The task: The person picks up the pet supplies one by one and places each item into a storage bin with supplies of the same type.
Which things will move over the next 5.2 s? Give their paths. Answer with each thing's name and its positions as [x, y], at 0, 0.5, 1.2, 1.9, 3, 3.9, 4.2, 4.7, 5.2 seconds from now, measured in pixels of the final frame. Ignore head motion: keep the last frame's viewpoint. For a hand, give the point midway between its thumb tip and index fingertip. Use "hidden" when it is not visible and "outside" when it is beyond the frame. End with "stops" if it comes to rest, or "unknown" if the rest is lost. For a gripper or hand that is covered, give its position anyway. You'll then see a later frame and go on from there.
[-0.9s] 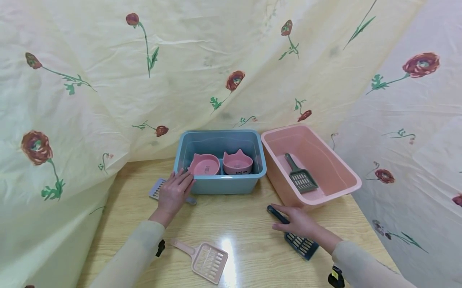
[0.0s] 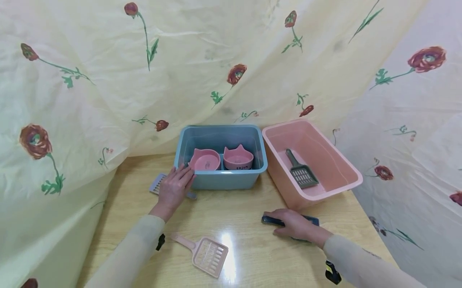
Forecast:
dark blue litter scoop: [297, 226] [294, 221] [259, 241] [238, 220] [292, 144] [295, 173] stops
left hand: [202, 173] [202, 172] [202, 172] [202, 172] [202, 173] [203, 174] [203, 174] [201, 178] [184, 193]
right hand: [276, 223] [277, 240] [251, 250] [233, 219] [302, 119] [304, 143] [311, 157] [330, 179] [330, 192]

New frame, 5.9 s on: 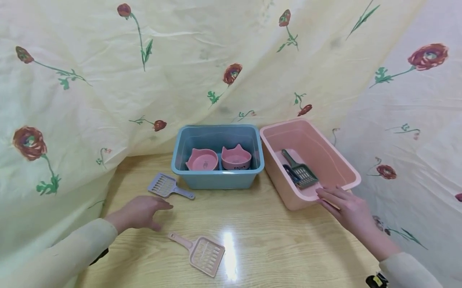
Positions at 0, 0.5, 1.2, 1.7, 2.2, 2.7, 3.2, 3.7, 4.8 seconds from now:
pink litter scoop: [200, 252] [200, 252] [200, 252] [203, 241] [222, 207] [262, 168] [284, 137] [297, 114] [301, 136]
left hand: [174, 219] [180, 234] [192, 242] [194, 235] [212, 204] [251, 166] [273, 146] [297, 132] [311, 152]

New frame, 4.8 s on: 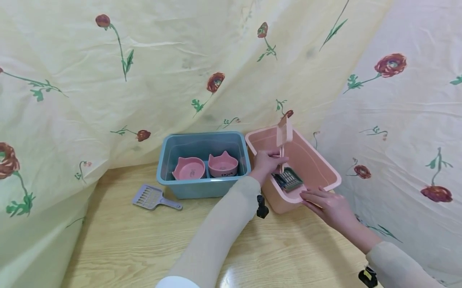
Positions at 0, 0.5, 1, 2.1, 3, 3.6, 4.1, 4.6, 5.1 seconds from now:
pink litter scoop: [284, 140] [283, 167] [278, 174] stops
lavender litter scoop: [154, 198] [154, 198] [154, 198] [154, 198] [147, 197] [147, 197] [144, 197] [135, 199] [142, 218]
left hand: [294, 155] [290, 153] [265, 158] [173, 209] [181, 212] [181, 209] [182, 210] [179, 212] [185, 212]

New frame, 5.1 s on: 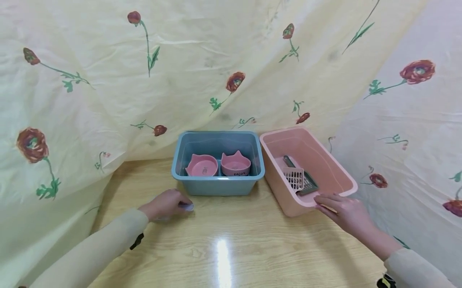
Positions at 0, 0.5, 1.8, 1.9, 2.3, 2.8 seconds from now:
lavender litter scoop: [172, 210] [188, 215] [261, 157] [267, 155] [289, 151] [297, 165]
left hand: [198, 209] [213, 207] [270, 123] [275, 123] [294, 123] [303, 138]

